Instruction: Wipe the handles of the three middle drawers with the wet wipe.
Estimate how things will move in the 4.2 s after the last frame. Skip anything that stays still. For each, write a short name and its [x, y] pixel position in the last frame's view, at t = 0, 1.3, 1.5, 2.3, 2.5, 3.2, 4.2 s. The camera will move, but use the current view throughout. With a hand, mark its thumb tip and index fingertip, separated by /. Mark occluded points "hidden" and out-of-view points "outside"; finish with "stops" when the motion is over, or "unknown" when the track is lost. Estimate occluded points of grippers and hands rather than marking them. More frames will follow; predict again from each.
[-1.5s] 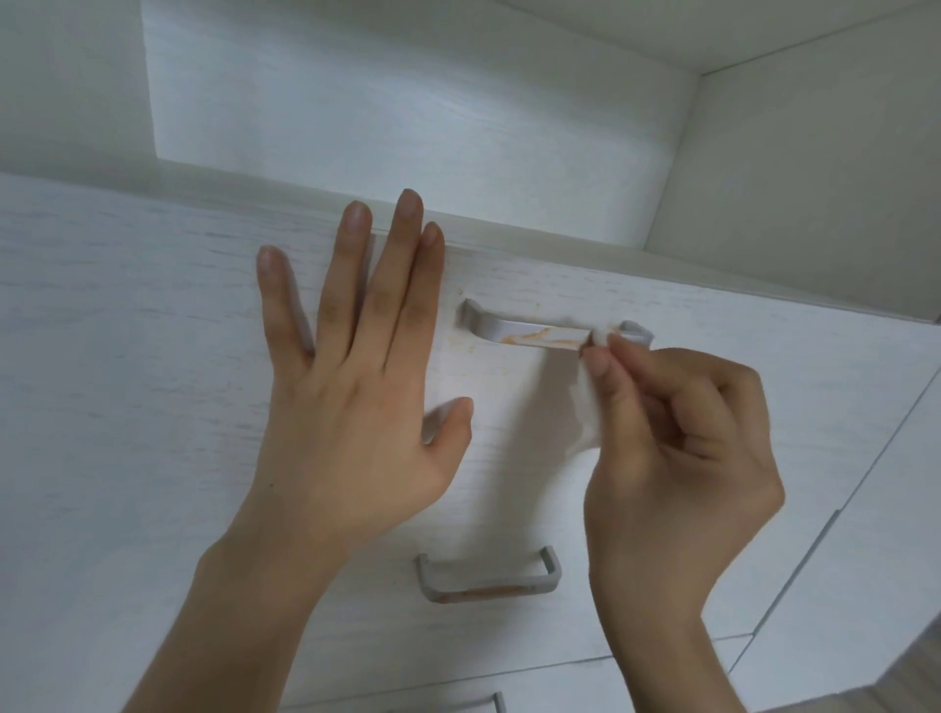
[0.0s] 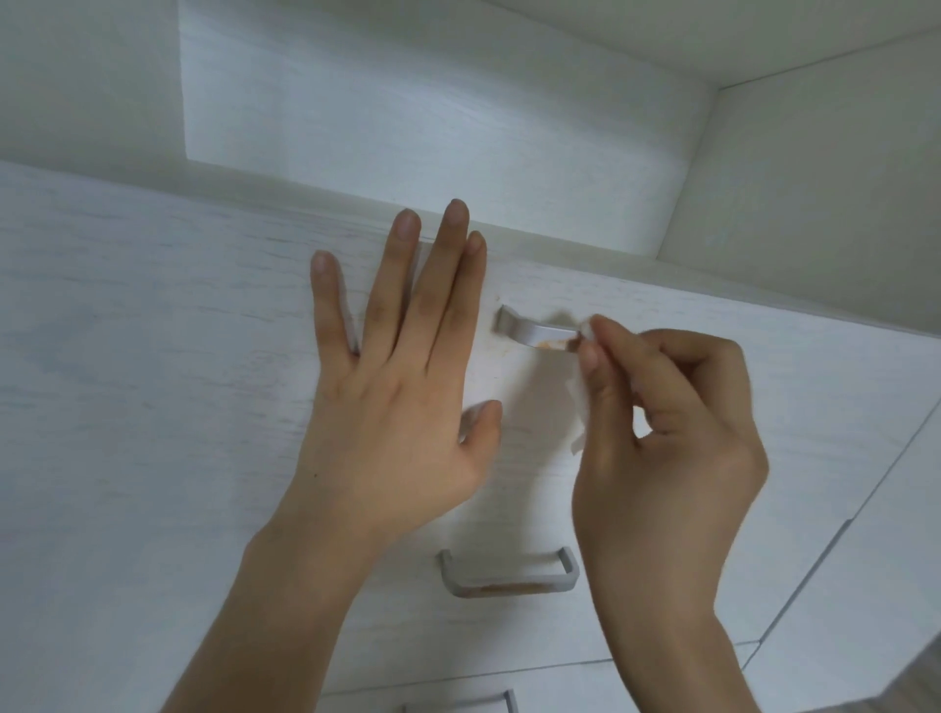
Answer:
white wet wipe: [581, 385] [566, 336] [559, 335] [472, 397] [506, 392] [661, 475] [566, 597]
left hand: [482, 388]/[457, 225] [436, 378]/[437, 230] [436, 377]/[436, 233] [431, 375]/[433, 231] [431, 378]/[434, 233] [417, 447]/[421, 335] [431, 595]/[421, 504]
right hand: [593, 348]/[593, 316] [570, 360]/[584, 328] [566, 360]/[578, 323] [492, 329]/[495, 334] [531, 324]/[535, 341] [687, 422]/[687, 428] [576, 576]/[565, 562]

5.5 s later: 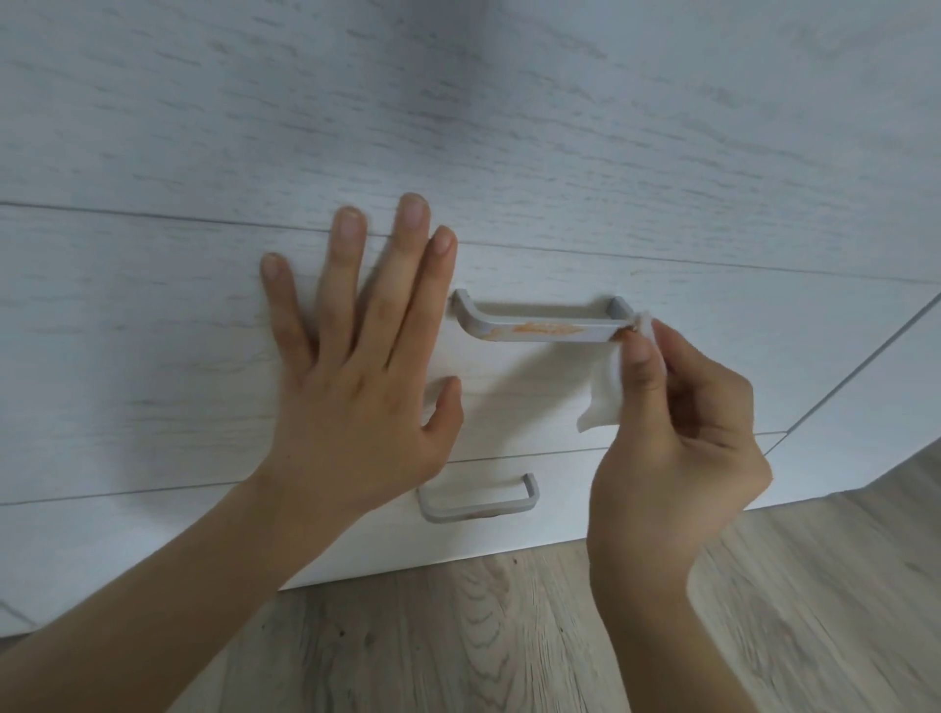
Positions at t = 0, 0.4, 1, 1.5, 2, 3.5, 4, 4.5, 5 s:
white wet wipe: [607, 382] [560, 389] [589, 357] [558, 383] [561, 378] [513, 362] [510, 372] [508, 372] [498, 331]
left hand: [441, 356]/[423, 214] [442, 355]/[420, 215] [439, 355]/[420, 213] [435, 354]/[420, 215] [432, 358]/[421, 216] [429, 355]/[425, 219] [412, 356]/[414, 225] stops
right hand: [638, 340]/[653, 319] [592, 338]/[605, 344] [589, 336]/[622, 311] [573, 335]/[605, 303] [582, 334]/[601, 306] [528, 333]/[550, 287] [521, 336]/[528, 295] [518, 340]/[546, 296] [493, 345]/[529, 298]

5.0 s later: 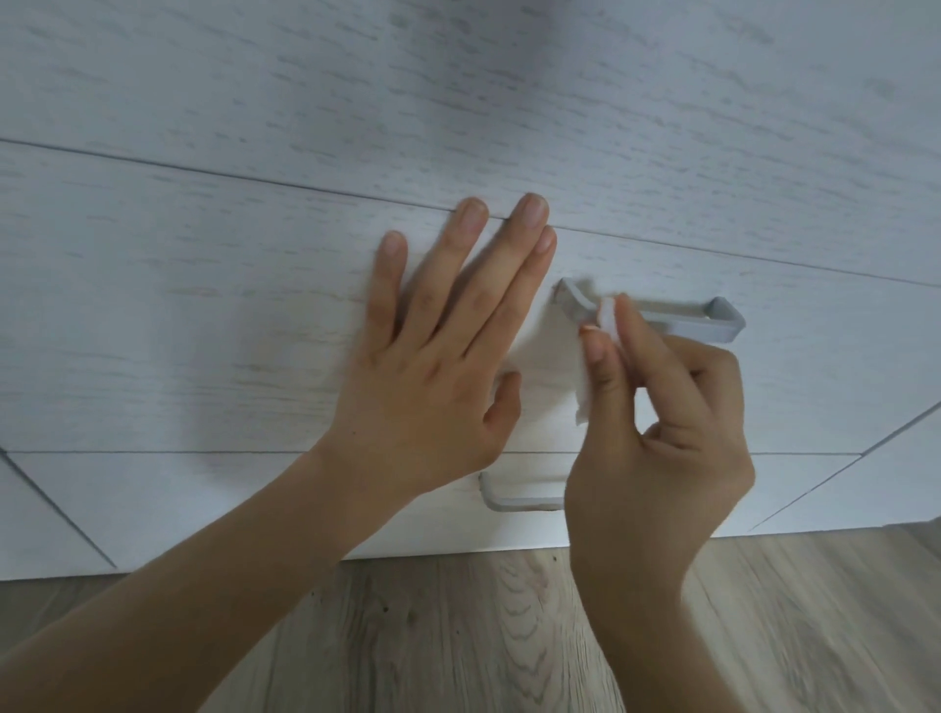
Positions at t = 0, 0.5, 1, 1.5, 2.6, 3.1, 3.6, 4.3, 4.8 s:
white wet wipe: [606, 323] [594, 322] [595, 389] [565, 361] [606, 523] [590, 529] [559, 540] [557, 540] [547, 542]
left hand: [497, 343]/[533, 214] [497, 343]/[532, 214] [492, 344]/[524, 219] [493, 342]/[525, 218] [441, 500]/[485, 430] [444, 487]/[486, 428] stops
right hand: [599, 338]/[644, 291] [600, 336]/[634, 291] [618, 340]/[637, 342] [585, 289]/[591, 315] [633, 486]/[630, 481] [606, 495]/[611, 487] [569, 505]/[575, 485] [573, 512]/[590, 490] [562, 515]/[582, 492]

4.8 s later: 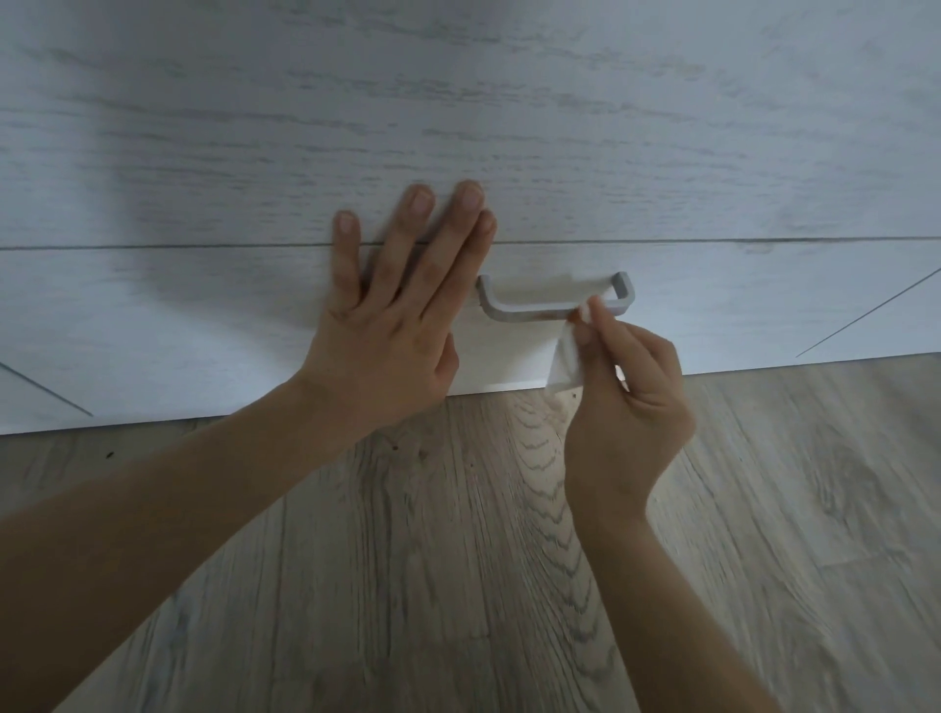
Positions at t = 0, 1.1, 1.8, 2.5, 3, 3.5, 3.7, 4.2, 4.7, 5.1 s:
white wet wipe: [566, 357] [550, 343] [593, 332] [589, 337] [563, 342] [531, 348] [537, 353] [488, 333] [575, 342] [566, 343]
left hand: [434, 301]/[475, 199] [433, 300]/[478, 202] [429, 297]/[480, 201] [430, 297]/[481, 199] [430, 299]/[480, 200] [430, 298]/[478, 200] [430, 300]/[481, 200] [408, 297]/[470, 205] [407, 305]/[464, 206] [411, 307]/[461, 207]
right hand: [586, 323]/[612, 293] [555, 323]/[578, 284] [621, 290]/[623, 258] [601, 310]/[615, 291] [571, 314]/[581, 304] [544, 313]/[555, 306] [553, 316]/[562, 321] [490, 329]/[492, 335] [600, 305]/[610, 308] [594, 305]/[599, 305]

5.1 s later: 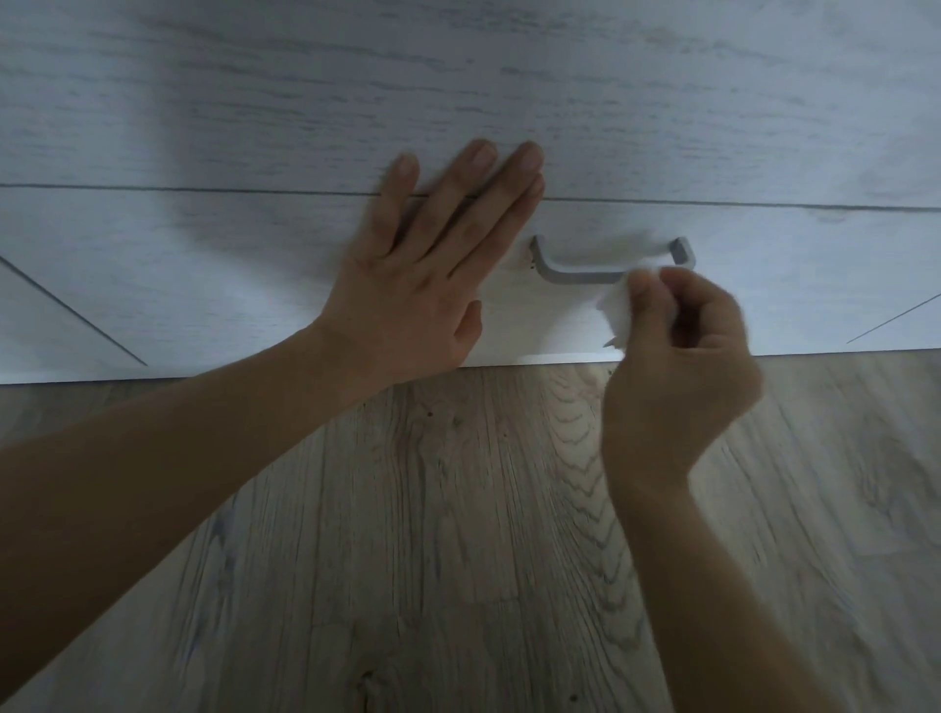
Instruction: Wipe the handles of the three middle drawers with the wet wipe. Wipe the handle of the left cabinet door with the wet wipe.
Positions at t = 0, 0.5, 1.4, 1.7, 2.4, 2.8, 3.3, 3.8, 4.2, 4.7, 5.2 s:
white wet wipe: [620, 309] [586, 289] hidden hidden hidden hidden hidden hidden hidden hidden hidden
right hand: [654, 270]/[658, 270] [615, 246]/[618, 252] unknown

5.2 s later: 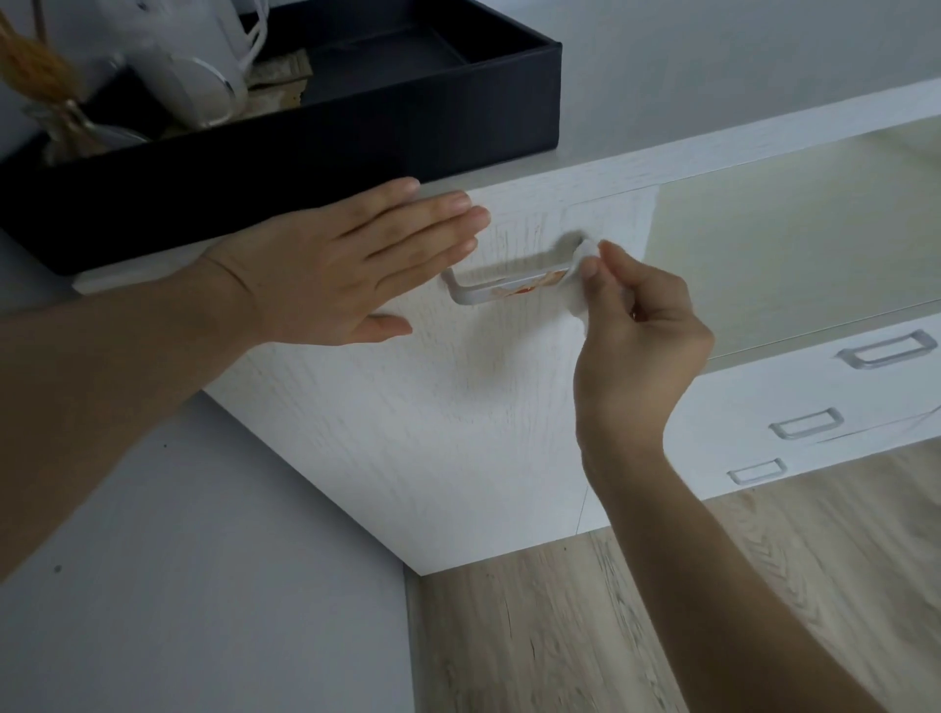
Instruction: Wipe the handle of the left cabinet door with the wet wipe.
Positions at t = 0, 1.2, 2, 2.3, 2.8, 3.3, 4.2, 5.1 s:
white wet wipe: [579, 275] [548, 287] [574, 279] [542, 296] [529, 307] [534, 307] [554, 315] [488, 325]
right hand: [592, 264]/[596, 248] [567, 285]/[576, 258] [571, 278]/[584, 257] [533, 291]/[543, 268] [520, 296]/[530, 281] [516, 300]/[522, 284] [564, 306]/[570, 291] [483, 299]/[498, 307]

